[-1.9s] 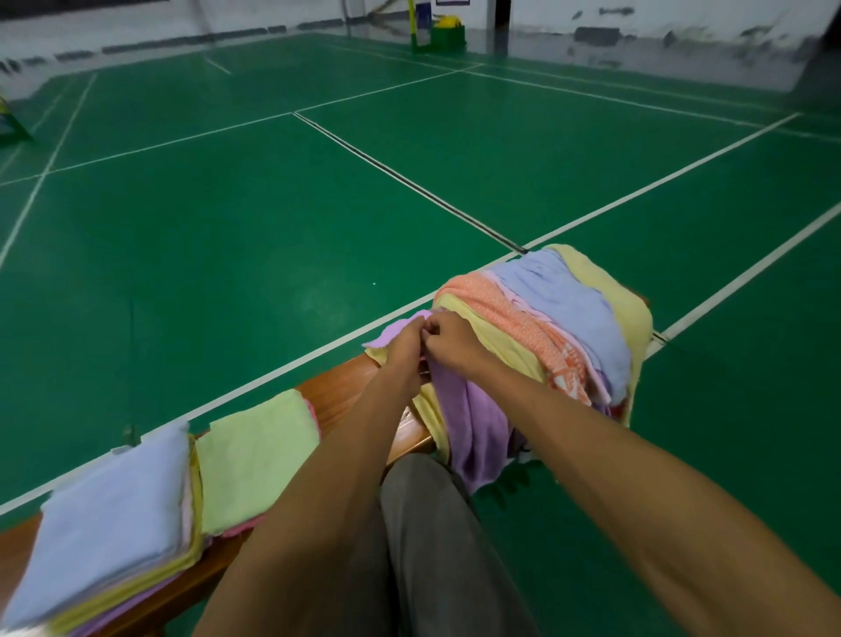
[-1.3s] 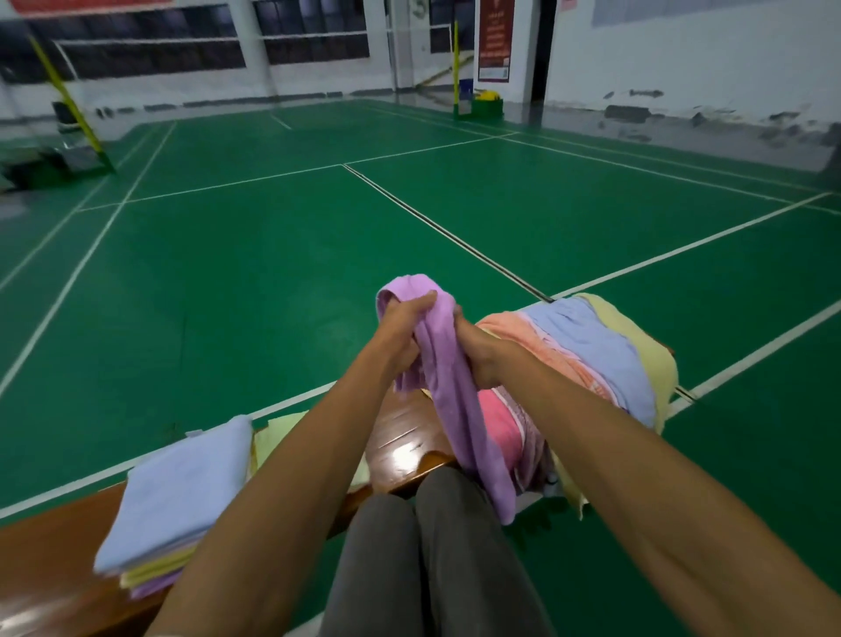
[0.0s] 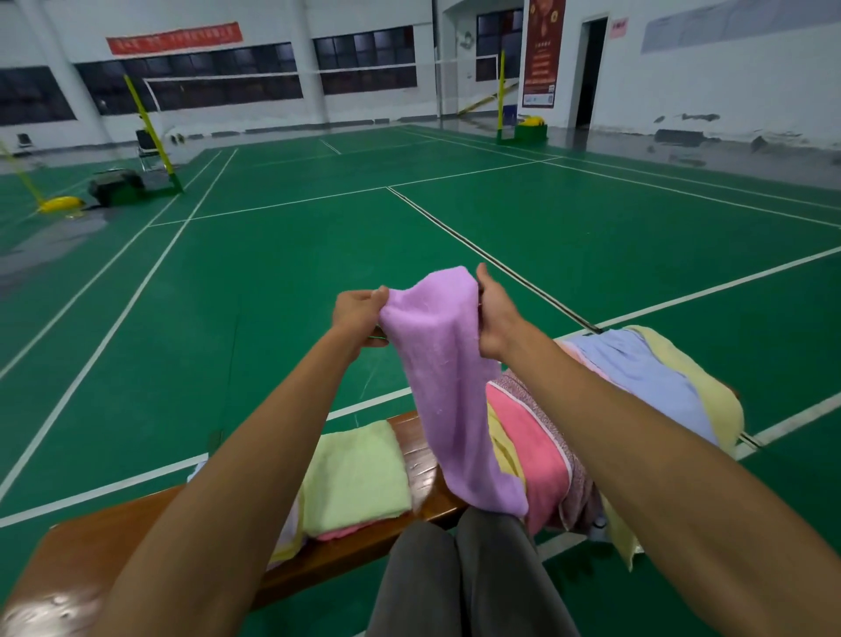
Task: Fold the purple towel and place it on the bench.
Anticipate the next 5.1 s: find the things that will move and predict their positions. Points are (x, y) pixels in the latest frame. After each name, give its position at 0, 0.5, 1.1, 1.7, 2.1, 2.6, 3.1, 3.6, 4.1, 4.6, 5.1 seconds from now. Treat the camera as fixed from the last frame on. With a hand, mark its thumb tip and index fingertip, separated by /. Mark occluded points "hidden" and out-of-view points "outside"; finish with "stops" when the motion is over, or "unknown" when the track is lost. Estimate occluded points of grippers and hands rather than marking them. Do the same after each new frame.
purple towel: (444, 374) (424, 361) (417, 352) (399, 357) (420, 368) (460, 337) (467, 356) (436, 352) (428, 325) (422, 349) (427, 334)
left hand: (386, 292)/(391, 302) (420, 268)/(402, 297) (332, 278)/(333, 291) (320, 279)/(328, 285) (335, 279)/(316, 274) (409, 315)/(418, 351) (436, 322)/(443, 333) (357, 277)/(350, 284) (340, 252)/(328, 248) (324, 281)/(325, 267) (316, 273)/(319, 277)
right hand: (475, 264)/(428, 293) (450, 293)/(426, 297) (430, 279)/(432, 292) (453, 249)/(435, 272) (439, 288)/(434, 309) (430, 252)/(428, 272) (467, 231)/(457, 250) (490, 237)/(504, 249) (493, 242)/(503, 239) (514, 254)/(505, 250) (535, 252)/(523, 253)

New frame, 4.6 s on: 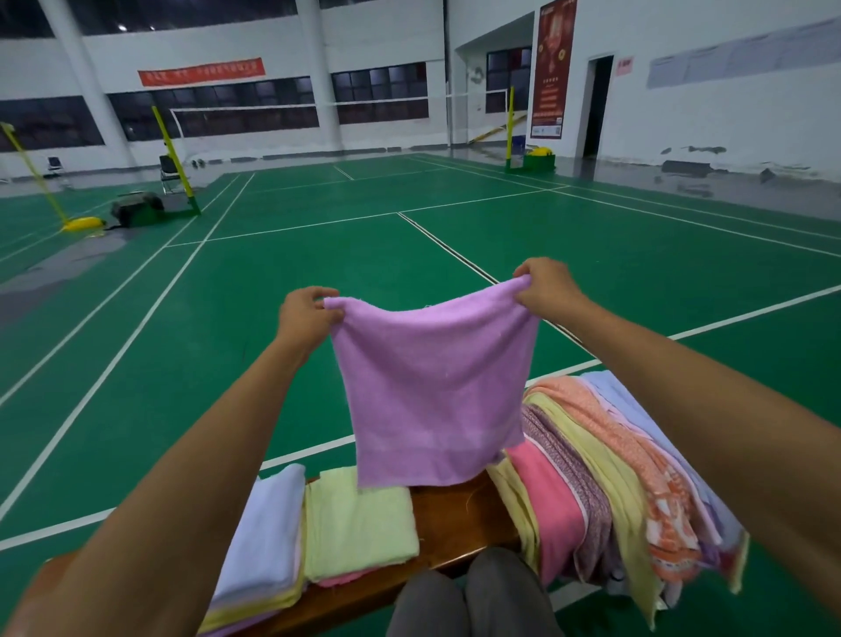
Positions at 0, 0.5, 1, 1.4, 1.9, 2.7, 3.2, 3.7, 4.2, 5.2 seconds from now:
purple towel: (434, 387) (439, 372) (447, 377) (445, 375) (453, 369) (456, 362) (483, 480) (485, 484) (490, 491) (455, 496)
left hand: (336, 316)/(338, 302) (328, 308)/(332, 312) (327, 309)/(339, 304) (320, 303)/(331, 299) (325, 285)/(335, 302) (348, 283)/(349, 295) (393, 455)/(390, 468) (391, 431)/(393, 444) (434, 459)/(426, 445) (423, 446)/(443, 468)
right hand: (528, 293)/(519, 288) (550, 291)/(538, 292) (563, 284)/(553, 286) (566, 280)/(554, 277) (558, 260)/(552, 277) (568, 267)/(569, 277) (571, 412)/(575, 411) (558, 410)/(565, 418) (537, 452)/(548, 448) (440, 464)/(435, 475)

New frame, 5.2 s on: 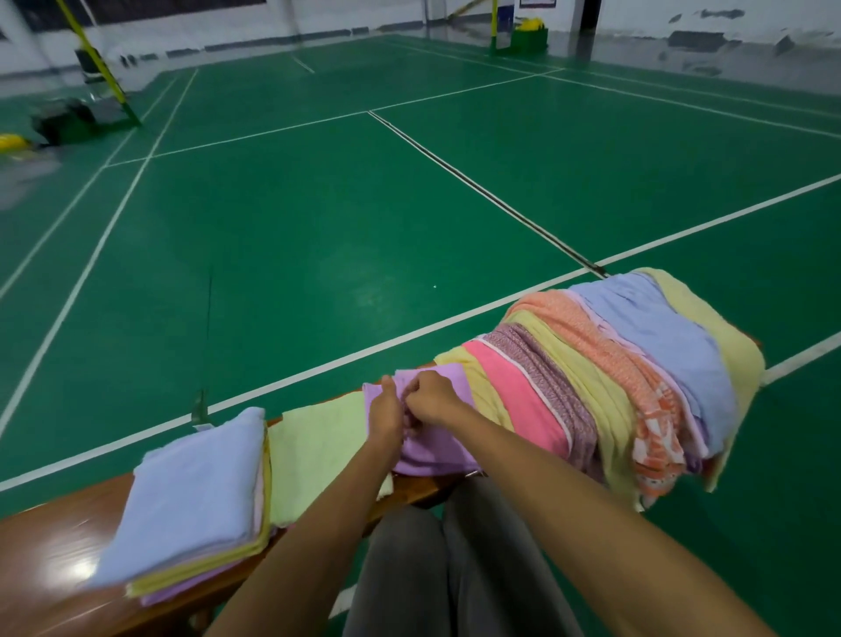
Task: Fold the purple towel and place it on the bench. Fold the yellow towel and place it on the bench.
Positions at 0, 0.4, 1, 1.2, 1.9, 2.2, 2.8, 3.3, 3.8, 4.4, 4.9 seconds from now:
purple towel: (431, 427) (409, 426) (414, 428) (405, 419) (303, 365) (319, 445) (330, 460) stops
left hand: (392, 379)/(415, 402) (372, 394)/(371, 410) (395, 423)/(380, 422) (389, 412)/(383, 425) (290, 379)/(297, 394) (302, 470)/(283, 436) (309, 450)/(293, 387) (322, 443)/(312, 411) (331, 446)/(323, 415) (443, 408)/(443, 400) (488, 415)/(481, 415)
right hand: (412, 398)/(407, 409) (429, 400)/(436, 394) (423, 423)/(439, 417) (423, 412)/(427, 412) (315, 351)/(317, 333) (363, 454)/(359, 445) (346, 448)/(366, 412) (329, 443)/(341, 401) (343, 444)/(346, 406) (458, 425)/(448, 391) (499, 429)/(497, 422)

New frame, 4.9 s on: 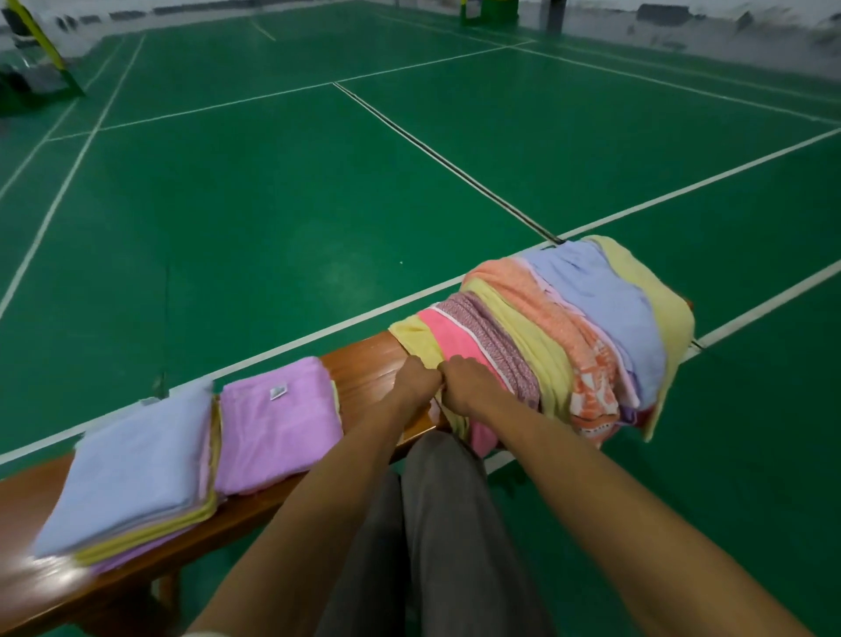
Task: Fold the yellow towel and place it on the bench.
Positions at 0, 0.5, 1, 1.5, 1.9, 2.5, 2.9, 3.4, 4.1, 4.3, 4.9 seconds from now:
yellow towel: (426, 357) (439, 358) (420, 382) (392, 370) (322, 307) (333, 293) (309, 267) (339, 262) (331, 273) (324, 278) (321, 271)
left hand: (436, 377)/(431, 378) (438, 364)/(446, 367) (435, 354)/(432, 367) (380, 289)/(378, 298) (254, 193)/(273, 213) (222, 175)/(230, 192) (190, 166)/(188, 191) (193, 159)/(214, 184) (202, 209)/(214, 182) (207, 222)/(218, 204) (188, 219)/(202, 223)
right hand: (447, 389)/(445, 383) (451, 366)/(450, 366) (453, 371)/(456, 368) (409, 296)/(407, 302) (398, 171)/(379, 197) (396, 172)/(393, 192) (434, 122)/(439, 143) (452, 152)/(461, 153) (424, 179)/(450, 165) (432, 194)/(420, 173) (472, 170)/(455, 181)

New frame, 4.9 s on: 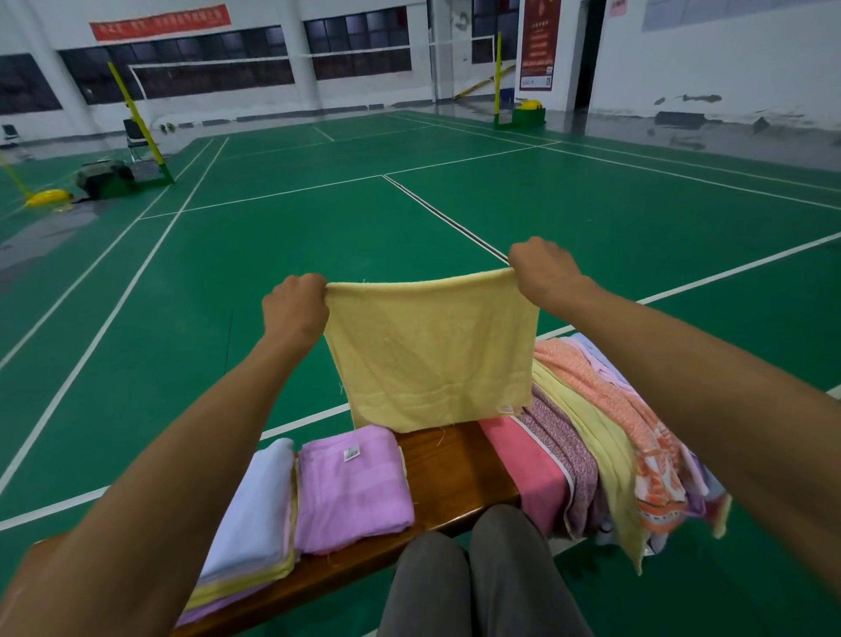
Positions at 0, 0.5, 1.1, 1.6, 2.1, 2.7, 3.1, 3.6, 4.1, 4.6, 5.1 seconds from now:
yellow towel: (434, 351) (461, 347) (454, 331) (465, 354) (458, 324) (496, 460) (496, 452) (500, 457) (496, 452) (472, 453) (446, 462)
left hand: (306, 300)/(316, 303) (330, 291)/(344, 284) (339, 263)/(342, 273) (338, 271)/(340, 281) (346, 270)/(351, 280) (401, 447)/(403, 452) (397, 412)/(397, 419) (407, 427)/(407, 413) (519, 470)/(504, 432) (482, 423)/(488, 419) (415, 440)/(409, 438)
right hand: (544, 268)/(530, 276) (577, 265)/(560, 263) (559, 250)/(552, 263) (556, 268)/(561, 268) (573, 249)/(564, 263) (582, 431)/(586, 431) (578, 400)/(581, 402) (562, 411)/(574, 421) (550, 428)/(565, 425) (481, 402)/(490, 403) (450, 433)/(443, 433)

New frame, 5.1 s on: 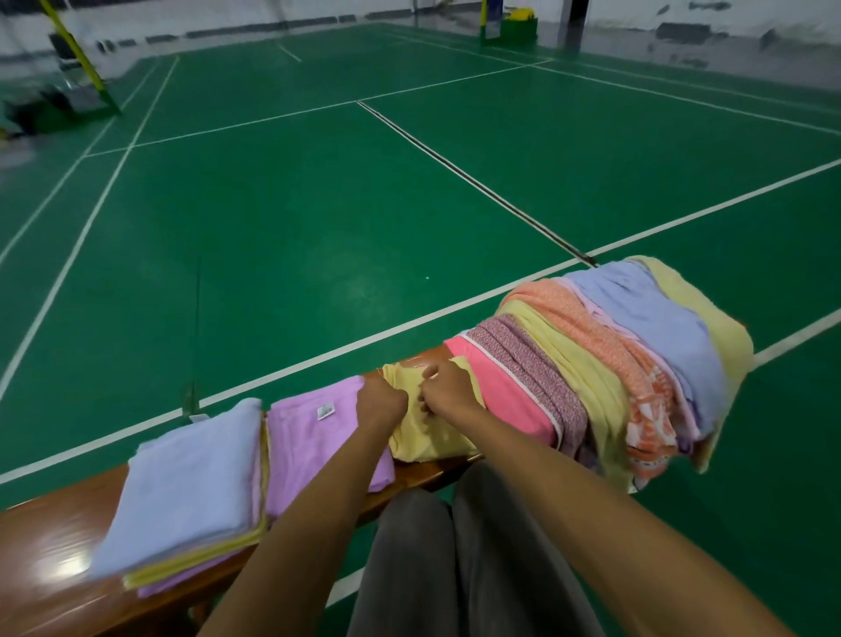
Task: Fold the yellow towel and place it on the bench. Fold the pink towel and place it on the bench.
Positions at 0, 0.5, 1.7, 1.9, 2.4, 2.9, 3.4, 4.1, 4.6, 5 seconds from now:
yellow towel: (428, 414) (439, 411) (334, 425) (329, 431) (323, 441) stops
left hand: (394, 394)/(387, 391) (433, 397)/(381, 390) (298, 439)/(279, 396) (288, 436)/(278, 401) (322, 431)/(323, 401) (327, 426)/(318, 392) (328, 430)/(320, 399) (453, 408)/(451, 387) (507, 398)/(492, 394) (498, 396)/(505, 398)
right hand: (431, 386)/(424, 386) (441, 401)/(460, 397) (354, 437)/(372, 410) (346, 426)/(362, 398) (330, 442)/(329, 400) (328, 424)/(336, 390) (334, 436)/(336, 399) (456, 417)/(456, 376) (507, 414)/(505, 398) (516, 388)/(505, 377)

